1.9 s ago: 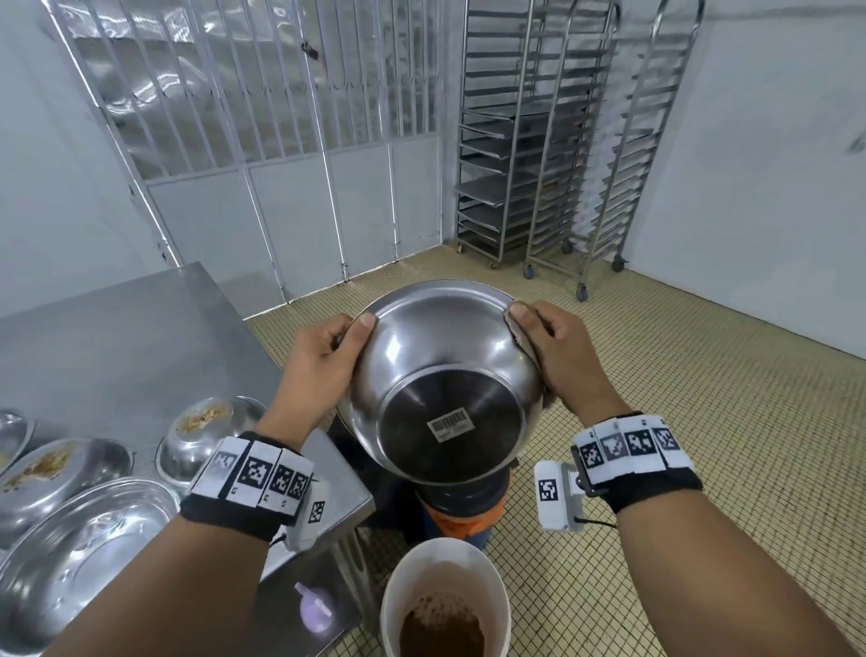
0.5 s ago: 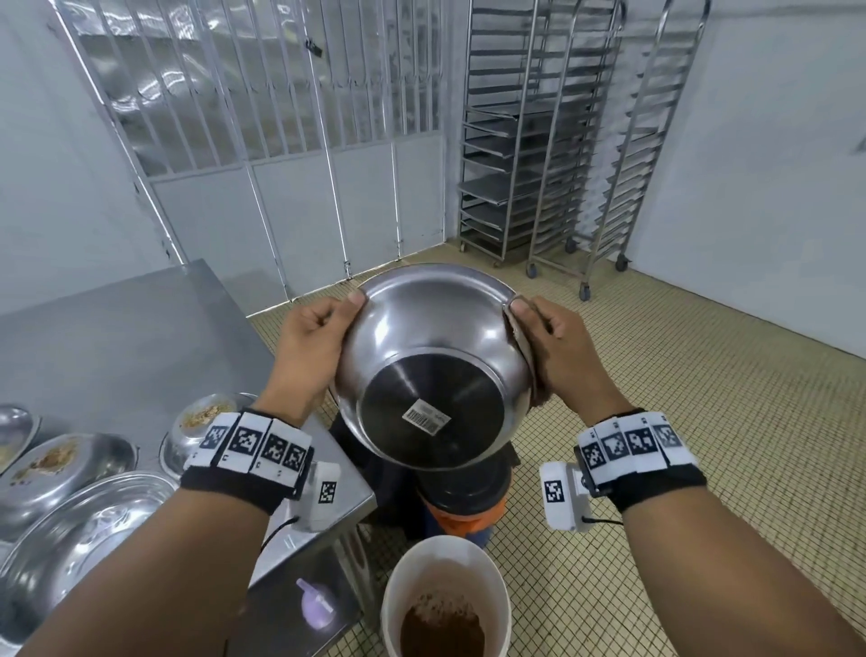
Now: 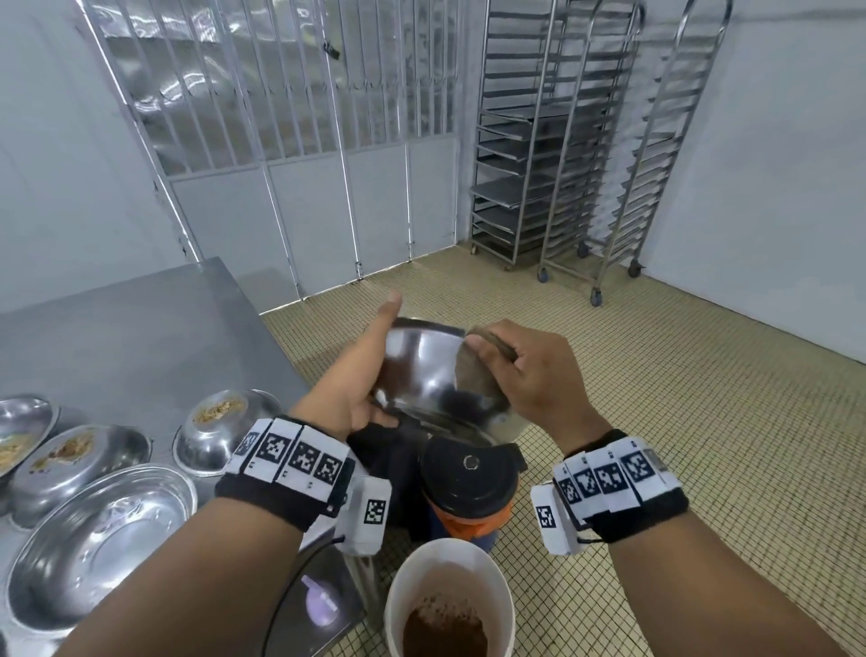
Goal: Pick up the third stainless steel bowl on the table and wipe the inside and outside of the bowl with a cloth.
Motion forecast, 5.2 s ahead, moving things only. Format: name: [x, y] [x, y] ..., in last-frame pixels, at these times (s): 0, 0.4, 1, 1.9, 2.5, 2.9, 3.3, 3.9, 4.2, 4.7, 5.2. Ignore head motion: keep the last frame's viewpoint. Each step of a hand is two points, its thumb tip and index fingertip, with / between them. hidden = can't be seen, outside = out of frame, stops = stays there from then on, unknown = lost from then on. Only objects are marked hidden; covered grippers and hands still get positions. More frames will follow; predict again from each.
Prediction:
large stainless steel bowl: [437, 379] [444, 362] [447, 421] [462, 442] [463, 446] [457, 434] [459, 428] [446, 407] [452, 401] [427, 379] [464, 428]
grey-brown cloth: [492, 345] [445, 446] [477, 398] [442, 445] [448, 422] [408, 454] [417, 432] [452, 425] [433, 465] [465, 494] [454, 422]
left hand: [399, 299]/[412, 341] [373, 377]/[378, 348] [380, 387]/[388, 360] [394, 400]/[403, 381] [392, 408]/[404, 386] [383, 400]/[396, 381] [386, 385]/[402, 368] [380, 367]/[393, 351] [389, 363]/[401, 346] [364, 361]/[373, 348] [397, 383]/[411, 368]
right hand: [478, 332]/[475, 336] [442, 407]/[435, 404] [460, 375]/[469, 368] [440, 436]/[446, 405] [451, 401]/[449, 398] [405, 460]/[408, 456] [418, 443]/[404, 430] [452, 422]/[443, 406] [429, 466]/[418, 459] [463, 509]/[456, 503] [468, 404]/[446, 391]

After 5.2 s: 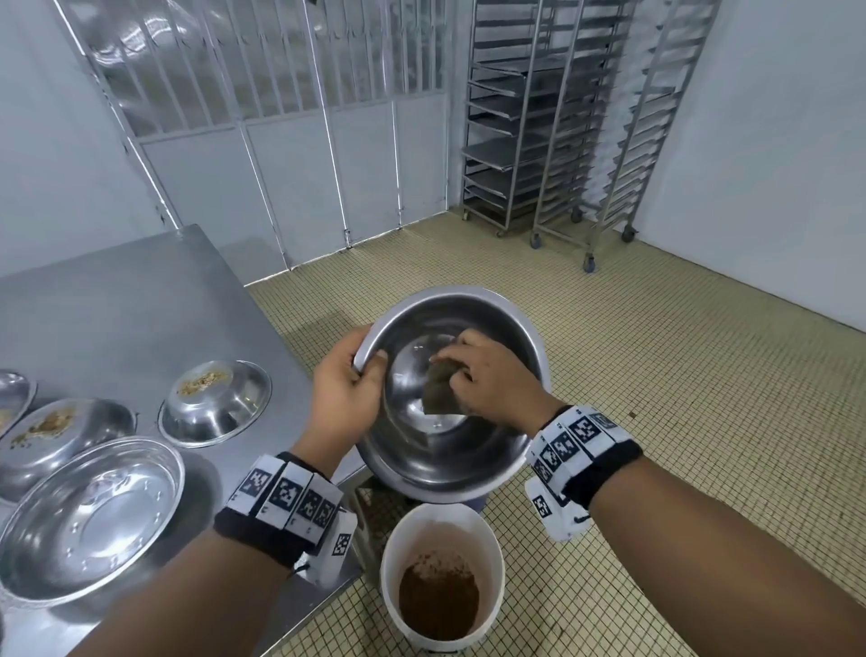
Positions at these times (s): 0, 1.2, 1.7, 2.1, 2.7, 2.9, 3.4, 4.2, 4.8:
large stainless steel bowl: [451, 394] [456, 435] [452, 434] [456, 439] [451, 440] [447, 447] [449, 440] [444, 440] [442, 433]
grey-brown cloth: [441, 389] [498, 334] [478, 337] [494, 339] [493, 344] [496, 356] stops
left hand: [382, 351]/[396, 335] [392, 377]/[410, 356] [383, 377]/[401, 356] [392, 378]/[411, 361] [392, 376]/[406, 359] [385, 380]/[401, 365] [384, 373]/[401, 363] [381, 376]/[400, 362] [374, 373]/[391, 356]
right hand: [456, 371]/[433, 358] [515, 305]/[533, 308] [489, 328]/[512, 335] [490, 356]/[500, 337] [479, 351]/[495, 310] [492, 334]/[496, 333] [494, 332]/[489, 314] [482, 359]/[497, 348] [486, 363]/[497, 342]

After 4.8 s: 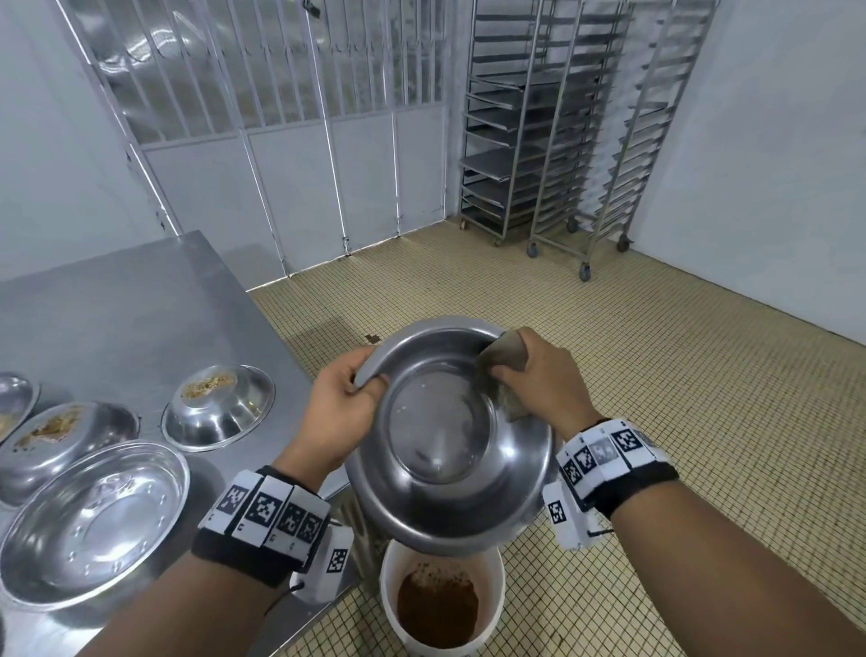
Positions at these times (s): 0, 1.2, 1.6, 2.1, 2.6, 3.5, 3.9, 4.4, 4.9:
large stainless steel bowl: [449, 435] [447, 428] [439, 426] [441, 427] [437, 419] [442, 372] [446, 332] [452, 352] [467, 326]
grey-brown cloth: [503, 363] [500, 357] [498, 353] [500, 369] [504, 371] [521, 349] [531, 324] [519, 292] [537, 278]
left hand: [383, 376]/[401, 359] [388, 368]/[396, 355] [394, 351]/[404, 350] [386, 353]/[398, 352] [379, 350]/[394, 345] [370, 328]/[386, 316] [366, 302]/[378, 297] [400, 288]/[414, 277] [399, 274]/[413, 267]
right hand: [492, 367]/[502, 347] [493, 363]/[494, 347] [487, 361]/[499, 338] [487, 360]/[493, 352] [491, 368]/[507, 359] [506, 346]/[526, 335] [519, 318]/[543, 309] [514, 296]/[517, 275] [533, 278]/[557, 259]

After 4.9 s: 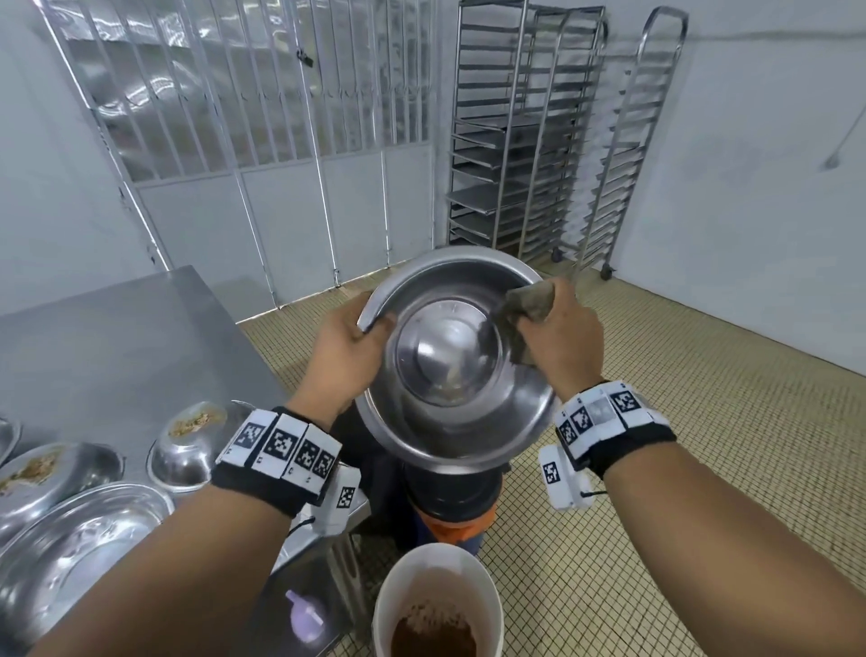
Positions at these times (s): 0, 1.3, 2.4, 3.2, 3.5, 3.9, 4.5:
large stainless steel bowl: [457, 359] [436, 334] [442, 325] [443, 333] [435, 307] [440, 312] [437, 342]
left hand: [391, 310]/[405, 304] [364, 296]/[378, 295] [363, 309]/[369, 294] [371, 290]/[384, 284] [354, 280]/[370, 274] [356, 292]/[368, 283] [367, 291]/[378, 297]
right hand: [520, 312]/[541, 293] [505, 317]/[525, 299] [512, 326]/[532, 310] [509, 309]/[533, 288] [508, 312]/[534, 289] [513, 302]/[541, 281] [502, 301]/[515, 283]

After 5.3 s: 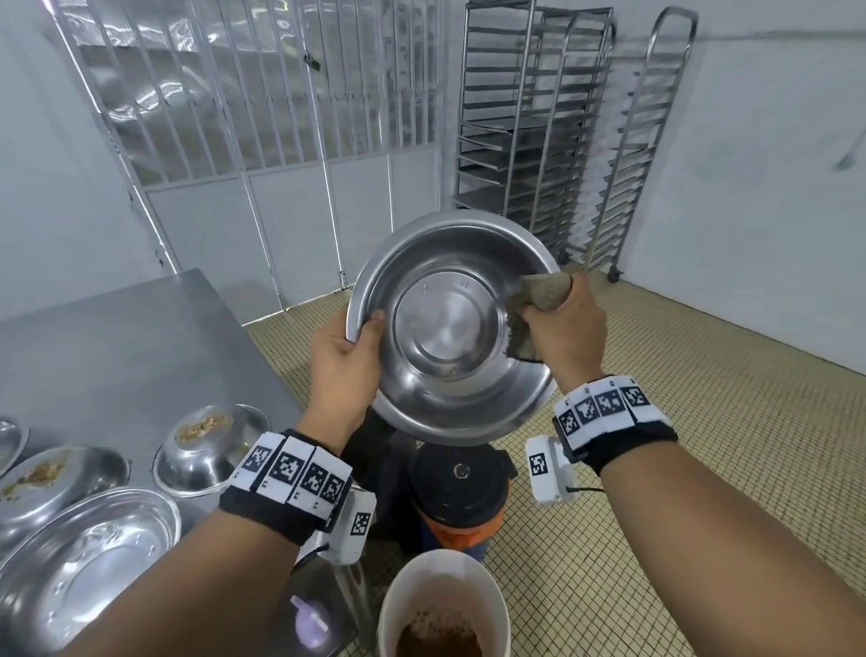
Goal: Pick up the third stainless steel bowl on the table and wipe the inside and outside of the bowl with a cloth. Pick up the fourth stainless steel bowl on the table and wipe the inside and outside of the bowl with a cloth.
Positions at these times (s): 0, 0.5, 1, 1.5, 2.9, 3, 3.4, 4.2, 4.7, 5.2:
large stainless steel bowl: [455, 326] [446, 365] [440, 362] [446, 332] [414, 343] [408, 367] [322, 401] outside outside [218, 512]
grey-brown cloth: [536, 305] [511, 308] [512, 307] [523, 296] [497, 331] [487, 338] [407, 376] [7, 549] outside [245, 484]
left hand: [376, 313]/[380, 327] [391, 306]/[398, 278] [387, 306]/[395, 317] [373, 298]/[392, 313] [335, 334]/[334, 308] [328, 348]/[335, 316] [225, 428]/[225, 414] outside outside [26, 587]/[19, 540]
right hand: [525, 304]/[551, 284] [509, 317]/[510, 301] [507, 314]/[518, 297] [513, 297]/[539, 274] [490, 333]/[499, 315] [481, 340]/[488, 322] [408, 380]/[408, 350] [8, 558]/[10, 521] outside [235, 484]/[248, 469]

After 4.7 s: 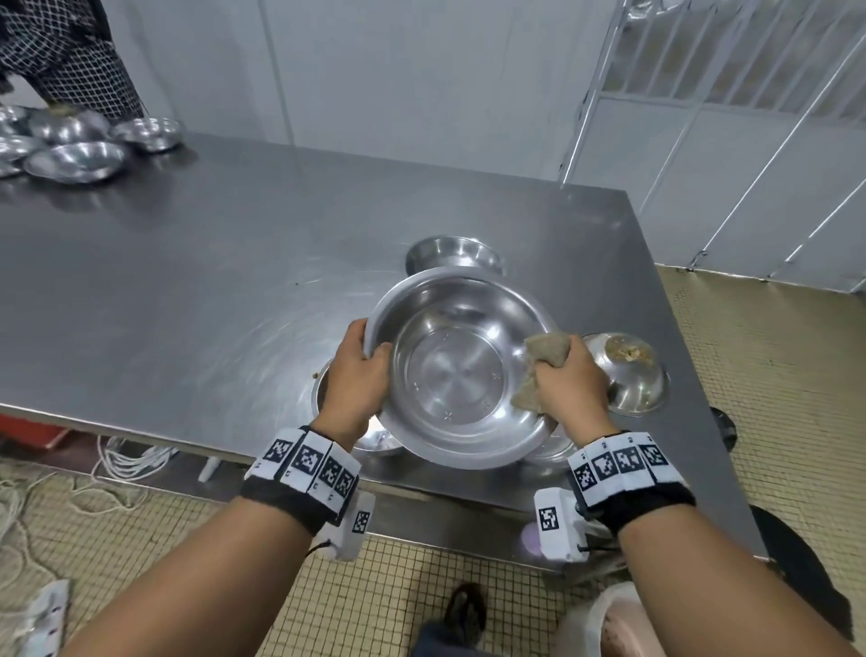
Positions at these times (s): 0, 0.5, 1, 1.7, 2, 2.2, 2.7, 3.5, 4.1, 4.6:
large stainless steel bowl: [461, 367] [622, 435] [635, 476] [577, 440] [586, 452] stops
grey-brown cloth: [540, 363] [724, 456] [737, 492] [701, 431] [731, 371] [709, 381] [672, 371] [671, 354] [679, 324] [722, 303]
small steel bowl with crumbs on its base: [626, 370] [626, 370] [626, 370] [626, 370] [626, 370] [626, 370] [622, 362] [622, 356] [627, 326] [662, 308]
left hand: [387, 342]/[389, 324] [558, 405]/[556, 367] [594, 433]/[585, 412] [546, 398]/[523, 390] [596, 348]/[577, 337] [611, 331]/[592, 323] [613, 347]/[588, 339] [623, 336]/[597, 338] [628, 301]/[609, 299] [660, 281]/[645, 282]
right hand: [545, 363]/[549, 347] [718, 450]/[731, 444] [735, 492]/[741, 484] [709, 414]/[703, 422] [729, 354]/[715, 364] [704, 367]/[698, 374] [659, 361]/[664, 369] [660, 339]/[656, 358] [668, 308]/[666, 322] [710, 286]/[699, 313]

